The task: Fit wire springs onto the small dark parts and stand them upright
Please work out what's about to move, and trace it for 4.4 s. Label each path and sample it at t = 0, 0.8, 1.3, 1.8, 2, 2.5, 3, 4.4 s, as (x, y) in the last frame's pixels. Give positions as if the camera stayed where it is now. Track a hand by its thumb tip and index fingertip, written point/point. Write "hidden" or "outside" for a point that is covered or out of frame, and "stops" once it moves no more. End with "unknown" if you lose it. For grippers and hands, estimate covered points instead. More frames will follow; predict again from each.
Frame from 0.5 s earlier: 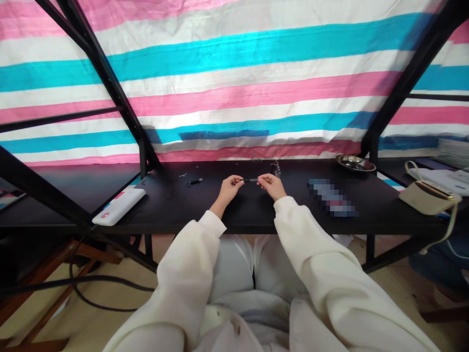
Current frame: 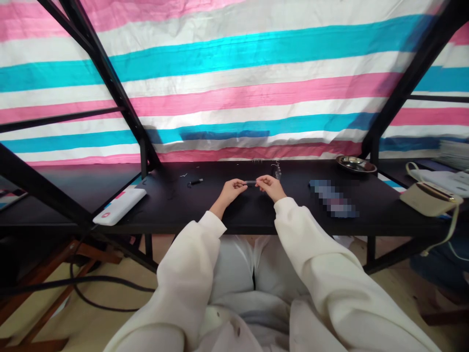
small dark cylindrical part: (196, 182) (196, 182) (196, 182) (196, 182) (196, 182) (196, 182) (196, 182) (252, 184)
small dark cylindrical part: (251, 183) (251, 189) (262, 186) (272, 183) (275, 182) (279, 182) stops
left hand: (248, 187)/(245, 184) (251, 188)/(253, 186) (244, 181)/(244, 183) (245, 183)/(245, 183) (245, 183)/(245, 184) (245, 183)/(245, 184) (226, 182)/(223, 175) (251, 185)/(249, 182)
right hand: (257, 181)/(257, 181) (250, 195)/(252, 193) (269, 182)/(270, 183) (270, 183)/(271, 183) (273, 184)/(273, 183) (276, 185)/(278, 186) (276, 177)/(284, 177) (257, 184)/(257, 184)

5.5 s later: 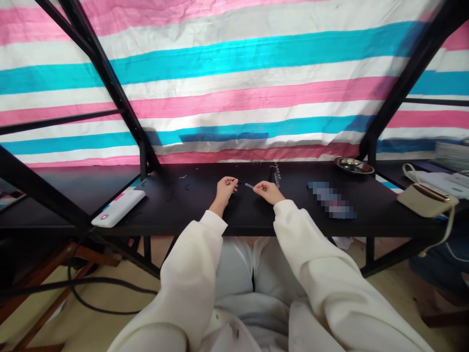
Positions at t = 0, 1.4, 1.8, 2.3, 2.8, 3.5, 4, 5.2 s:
small dark cylindrical part: (250, 186) hidden hidden (279, 186) (280, 187) (280, 186) (280, 186) (263, 183)
left hand: (241, 180)/(238, 181) (243, 182)/(241, 184) (244, 184)/(243, 185) (244, 184)/(243, 186) (244, 193)/(245, 195) (269, 195)/(271, 178) (266, 191)/(266, 188) (253, 180)/(252, 183)
right hand: (254, 189)/(255, 190) (267, 186)/(268, 187) (268, 186)/(269, 187) (275, 189)/(278, 190) (274, 190)/(279, 189) (274, 189)/(279, 189) (274, 189)/(279, 189) (263, 188)/(264, 192)

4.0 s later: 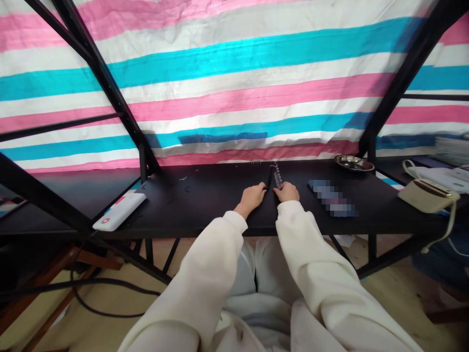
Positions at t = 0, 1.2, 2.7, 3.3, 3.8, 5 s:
small dark cylindrical part: (280, 186) (263, 183) (254, 183) hidden hidden (202, 182)
left hand: (266, 191)/(266, 188) (253, 180)/(252, 183) (263, 187)/(259, 188) (210, 185)/(209, 184) (207, 187)/(203, 186) (268, 186)/(269, 179)
right hand: (275, 189)/(279, 189) (263, 188)/(264, 192) (262, 191)/(258, 182) (264, 190)/(259, 186) (268, 188)/(265, 187) (276, 188)/(279, 185)

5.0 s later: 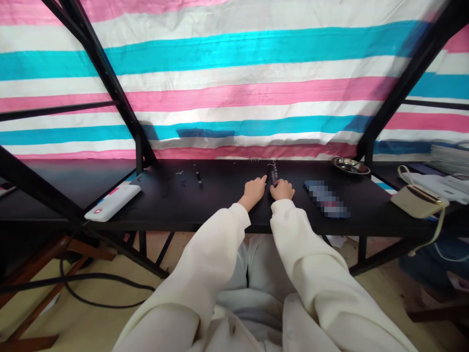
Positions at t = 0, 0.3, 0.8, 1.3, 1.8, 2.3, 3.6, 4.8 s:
small dark cylindrical part: hidden hidden (254, 184) (256, 184) (257, 184) (255, 183) (250, 185) (206, 177)
left hand: (265, 184)/(266, 177) (258, 181)/(258, 179) (245, 179)/(244, 178) (246, 181)/(247, 176) (250, 189)/(249, 173) (249, 190)/(249, 174) (252, 186)/(250, 182) (210, 180)/(208, 181)
right hand: (273, 186)/(275, 184) (271, 186)/(272, 186) (255, 190)/(256, 191) (258, 189)/(259, 189) (259, 189)/(259, 189) (256, 186)/(257, 188) (254, 187)/(256, 188) (251, 192)/(252, 192)

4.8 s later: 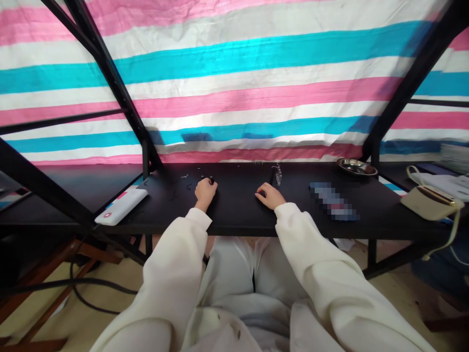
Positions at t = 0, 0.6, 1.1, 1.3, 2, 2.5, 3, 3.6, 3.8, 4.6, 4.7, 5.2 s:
small dark cylindrical part: hidden hidden hidden hidden hidden hidden hidden hidden (267, 180) (256, 184) stops
left hand: (215, 183)/(213, 184) (212, 185)/(210, 186) (212, 185)/(209, 187) (212, 186)/(209, 188) (235, 193)/(233, 193) (265, 192)/(269, 178) (267, 184)/(266, 182) (248, 183)/(245, 183) (247, 181)/(245, 182) (248, 180)/(247, 179) (249, 182)/(248, 180) (252, 186)/(252, 183)
right hand: (256, 194)/(257, 194) (256, 195)/(257, 196) (256, 194)/(258, 196) (258, 193)/(260, 196) (278, 188)/(281, 187) (278, 185)/(280, 185) (277, 184)/(280, 184) (273, 185)/(276, 184) (264, 187)/(266, 187) (257, 188)/(258, 188) stops

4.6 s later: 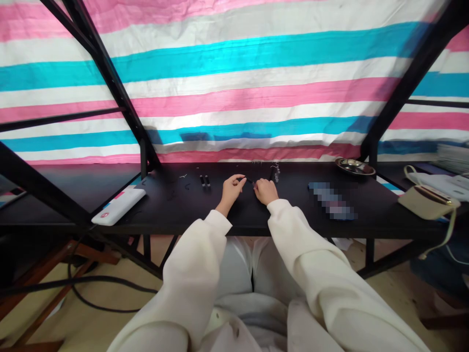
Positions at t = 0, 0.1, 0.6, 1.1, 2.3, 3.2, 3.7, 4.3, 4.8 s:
small dark cylindrical part: (254, 184) (254, 184) (254, 186) (250, 185) (213, 179) stops
left hand: (246, 180)/(245, 178) (247, 181)/(247, 179) (251, 186)/(251, 182) (252, 186)/(249, 188) (217, 184)/(213, 185) (240, 188)/(236, 194) stops
right hand: (256, 187)/(256, 188) (256, 187)/(256, 187) (254, 188)/(255, 188) (251, 188)/(252, 189) (254, 189)/(253, 191) (277, 176)/(282, 174) (278, 173)/(279, 174) (271, 177)/(270, 174) (268, 176)/(269, 176)

